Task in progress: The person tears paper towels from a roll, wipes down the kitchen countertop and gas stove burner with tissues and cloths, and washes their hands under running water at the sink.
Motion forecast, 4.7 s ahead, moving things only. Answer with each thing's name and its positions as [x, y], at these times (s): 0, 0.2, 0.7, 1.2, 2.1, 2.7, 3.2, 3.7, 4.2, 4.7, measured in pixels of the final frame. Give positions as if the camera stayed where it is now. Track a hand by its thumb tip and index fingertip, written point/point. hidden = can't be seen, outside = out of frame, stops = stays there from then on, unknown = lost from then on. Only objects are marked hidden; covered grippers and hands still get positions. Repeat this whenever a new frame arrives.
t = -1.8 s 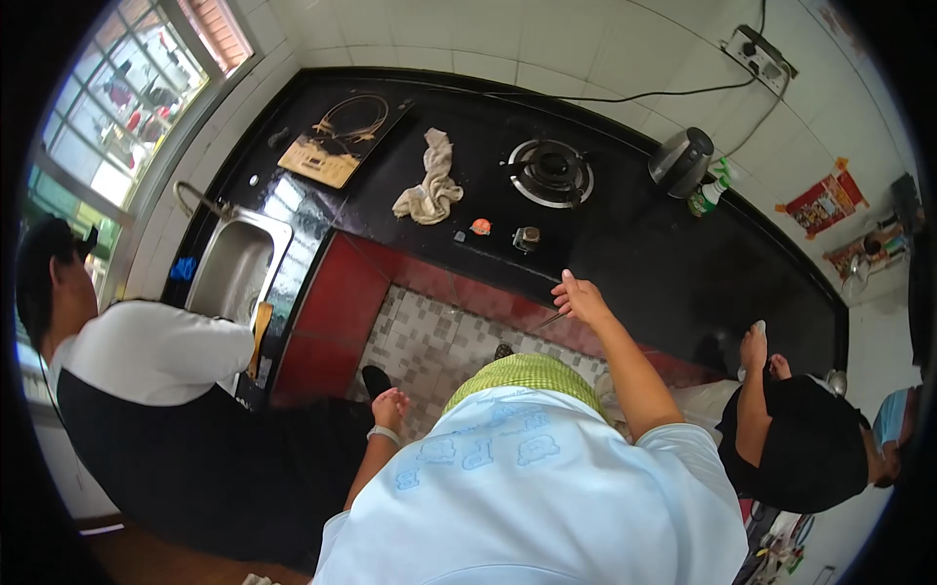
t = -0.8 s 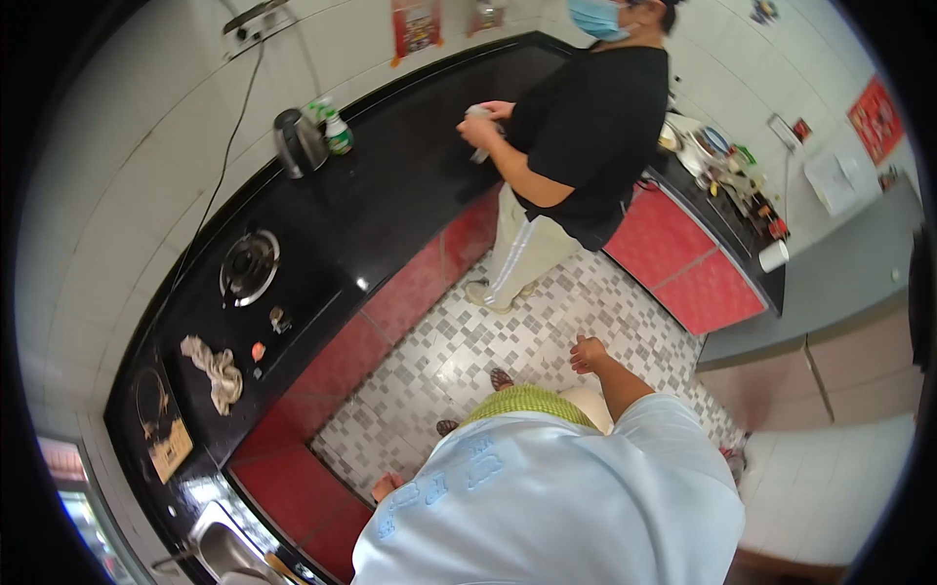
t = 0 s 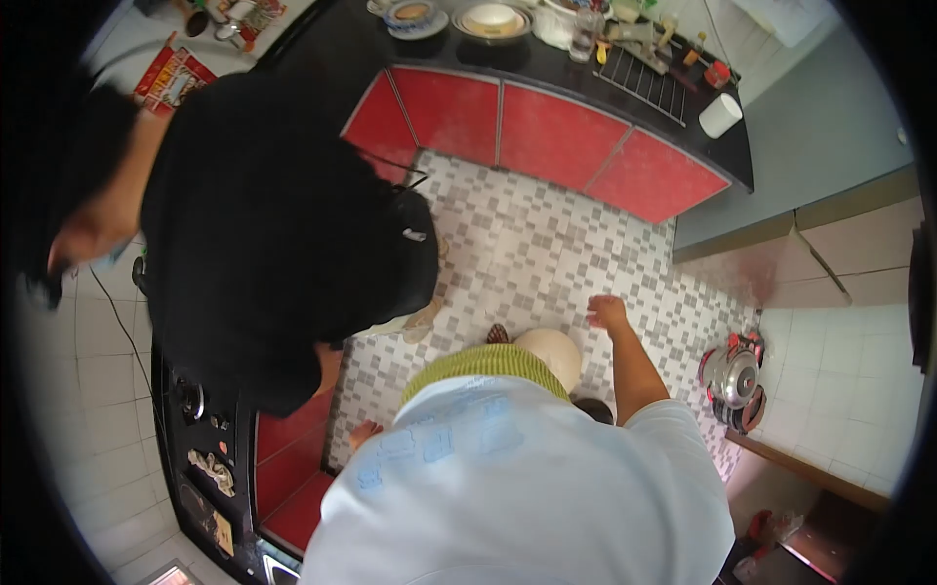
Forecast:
white paper towel roll: [719, 116] [719, 116] [719, 116] [719, 116] [648, 78] [556, 197] [543, 239] [574, 224] [593, 245] [576, 387]
left hand: [366, 420]/[371, 420] [370, 398]/[374, 399] [417, 322]/[419, 326] [537, 120]/[537, 123] [652, 93]/[641, 97] [573, 196]/[532, 205] [552, 277]/[520, 285] [557, 259]/[543, 226] [573, 308]/[555, 254] [634, 415]/[571, 395]
right hand: [586, 306]/[584, 305] [617, 295]/[613, 293] [681, 193]/[681, 194] [724, 118]/[745, 114] [680, 95]/[671, 57] [578, 188]/[539, 167] [554, 220]/[527, 225] [568, 189]/[559, 203] [579, 213]/[579, 221] [537, 205]/[519, 227]

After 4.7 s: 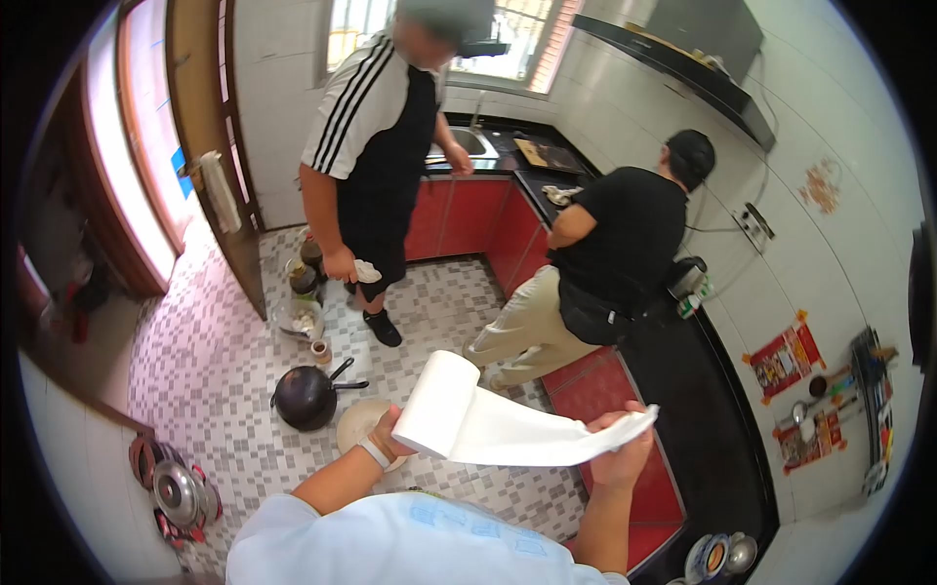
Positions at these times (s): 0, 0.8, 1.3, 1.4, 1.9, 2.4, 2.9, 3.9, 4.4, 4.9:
white paper towel roll: [435, 404] [465, 438] [492, 431] [500, 426] [471, 358] [392, 309] [357, 233] [419, 156] [456, 150] [503, 148]
crumpled white paper towel sheet: [549, 437] [515, 425] [544, 452] [546, 430] [502, 321] [415, 290] [396, 204] [438, 156] [477, 156] [516, 178]
left hand: [390, 400]/[441, 392] [433, 424]/[461, 416] [472, 420]/[496, 409] [479, 410]/[500, 402] [456, 350]/[469, 351] [406, 306]/[378, 291] [372, 241]/[341, 222] [415, 151]/[423, 151] [458, 149]/[457, 151] [501, 150]/[501, 147]
right hand: [619, 415]/[615, 399] [532, 413]/[524, 407] [541, 445]/[534, 442] [546, 433]/[540, 426] [497, 318]/[488, 313] [404, 268]/[398, 275] [385, 201]/[388, 209] [430, 144]/[442, 152] [486, 155]/[487, 154] [523, 176]/[530, 179]

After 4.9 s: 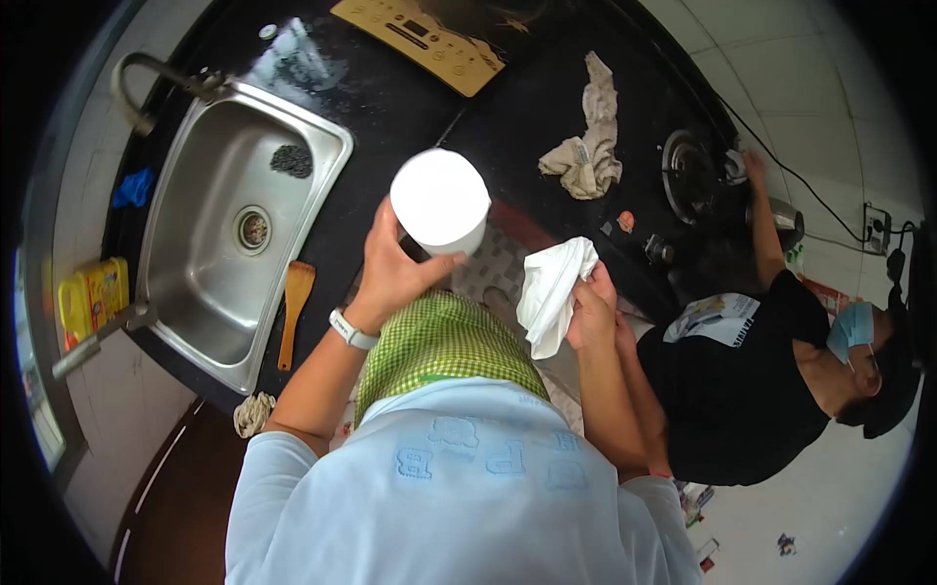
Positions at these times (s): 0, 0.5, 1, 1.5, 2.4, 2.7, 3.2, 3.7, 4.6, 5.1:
white paper towel roll: [441, 203] [383, 94] [388, 85] stops
crumpled white paper towel sheet: [553, 292] [622, 253] [640, 179] [682, 153] [679, 144] [672, 156] [689, 155] [648, 278] [596, 362] [593, 387]
stained beige cleaning cloth: [589, 139] [589, 139] [589, 139] [589, 139] [589, 139] [589, 139] [580, 129] [567, 118] [603, 65] [580, 184]
left hand: [460, 252]/[417, 184] [422, 113]/[368, 90] [509, 155]/[513, 130] [541, 158]/[550, 143] [526, 191]/[541, 177] [576, 174]/[581, 147] [563, 126]/[567, 119] [572, 116]/[561, 69] [630, 92]/[629, 76] [592, 220]/[608, 211]
right hand: [566, 269]/[573, 244] [643, 227]/[645, 211] [656, 165]/[666, 152] [691, 138]/[693, 132] [674, 134]/[680, 114] [664, 147]/[672, 128] [629, 163]/[621, 142] [658, 282]/[671, 270] [589, 371]/[606, 358] [594, 396]/[609, 382]

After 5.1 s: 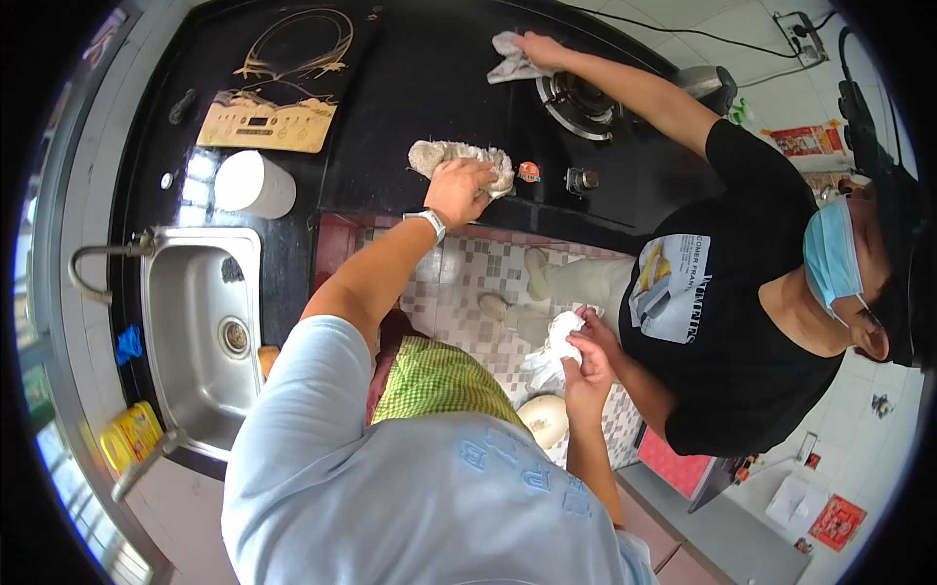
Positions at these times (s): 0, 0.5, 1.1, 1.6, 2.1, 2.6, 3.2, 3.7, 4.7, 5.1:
crumpled white paper towel sheet: [556, 348] [567, 378] [551, 358] [516, 319] [551, 212] [523, 192] [582, 56] [581, 72] [565, 65] [562, 65]
stained beige cleaning cloth: [461, 164] [464, 217] [371, 160] [480, 204] [409, 113] [398, 50] stops
left hand: [484, 190]/[494, 174] [469, 237]/[487, 218] [383, 175]/[367, 151] [451, 212]/[463, 188] [396, 108]/[387, 78] [398, 12]/outside [407, 55]/[404, 38] stops
right hand: [563, 356]/[569, 336] [575, 381]/[580, 365] [559, 363]/[564, 344] [529, 318]/[530, 296] [569, 190]/[563, 163] [538, 180]/[533, 158] [587, 44]/[583, 32] [571, 56]/[572, 56] [559, 43]/[554, 40] [550, 43]/[547, 47]

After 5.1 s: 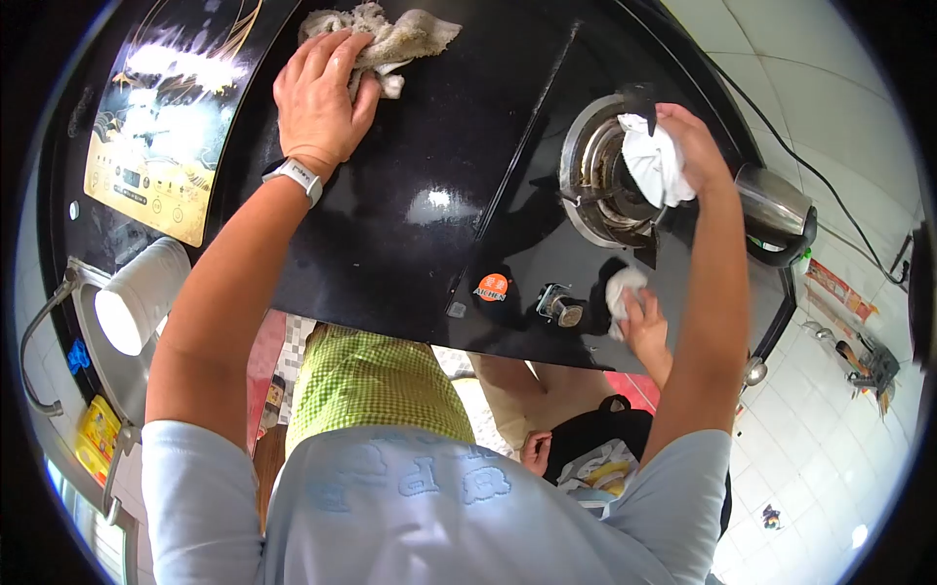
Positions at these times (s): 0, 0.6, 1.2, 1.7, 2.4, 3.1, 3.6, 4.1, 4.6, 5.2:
crumpled white paper towel sheet: [653, 159] [655, 154] [664, 161] [680, 142] [583, 216] [611, 193] [607, 173] [604, 171] [613, 166] [604, 168]
stained beige cleaning cloth: [381, 41] [386, 38] [382, 45] [390, 46] [397, 40] [415, 36] [416, 37] [421, 36] [422, 28] [417, 24]
left hand: [369, 69]/[373, 28] [370, 69]/[373, 29] [366, 75]/[364, 31] [362, 77]/[360, 33] [380, 66]/[382, 28] [403, 64]/[405, 25] [405, 64]/[408, 22] stops
right hand: [659, 114]/[649, 112] [647, 108]/[636, 101] [661, 129]/[654, 120] [690, 114]/[696, 107] [603, 174]/[606, 187] [649, 170]/[673, 179] [643, 156]/[650, 143] [638, 159]/[658, 142] [648, 148]/[646, 138] [646, 149]/[634, 128]

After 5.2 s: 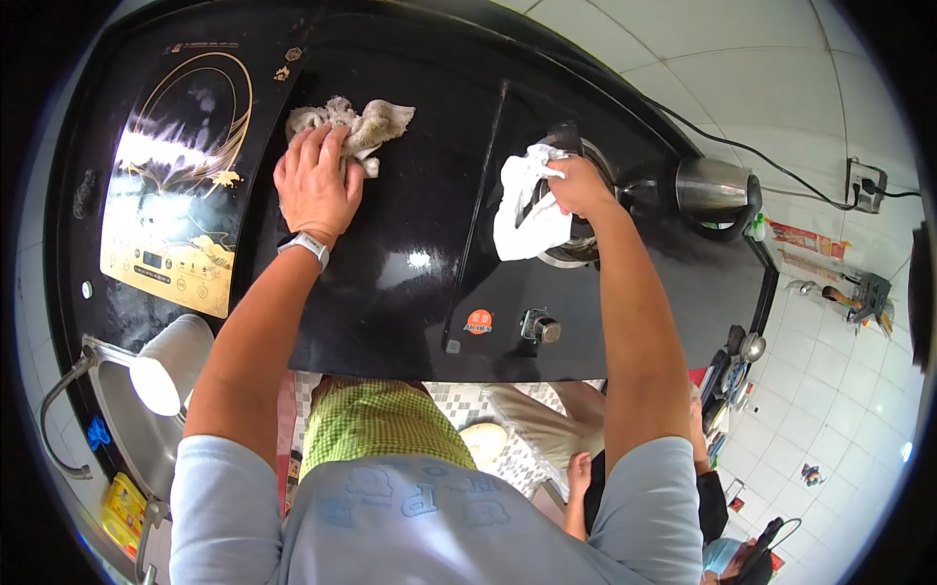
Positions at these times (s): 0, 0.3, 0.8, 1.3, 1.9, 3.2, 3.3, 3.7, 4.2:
crumpled white paper towel sheet: [529, 203] [527, 218] [565, 205] [521, 216] [515, 213] [568, 321] [562, 327] [519, 293] [498, 202]
stained beige cleaning cloth: [353, 126] [353, 130] [353, 129] [352, 131] [351, 131] [312, 147] stops
left hand: [350, 158]/[346, 126] [347, 159]/[343, 125] [345, 160]/[340, 128] [346, 160]/[340, 128] [344, 160]/[339, 129] [530, 343]/[550, 306] [530, 339]/[543, 308] [497, 251]/[495, 220] [521, 173]/[530, 161]
right hand: [558, 177]/[548, 162] [552, 186]/[542, 172] [607, 190]/[597, 180] [515, 186]/[523, 185] [513, 236]/[517, 224] [596, 328]/[578, 305] [590, 335]/[575, 309] [536, 332]/[519, 317] [491, 218]/[473, 210]

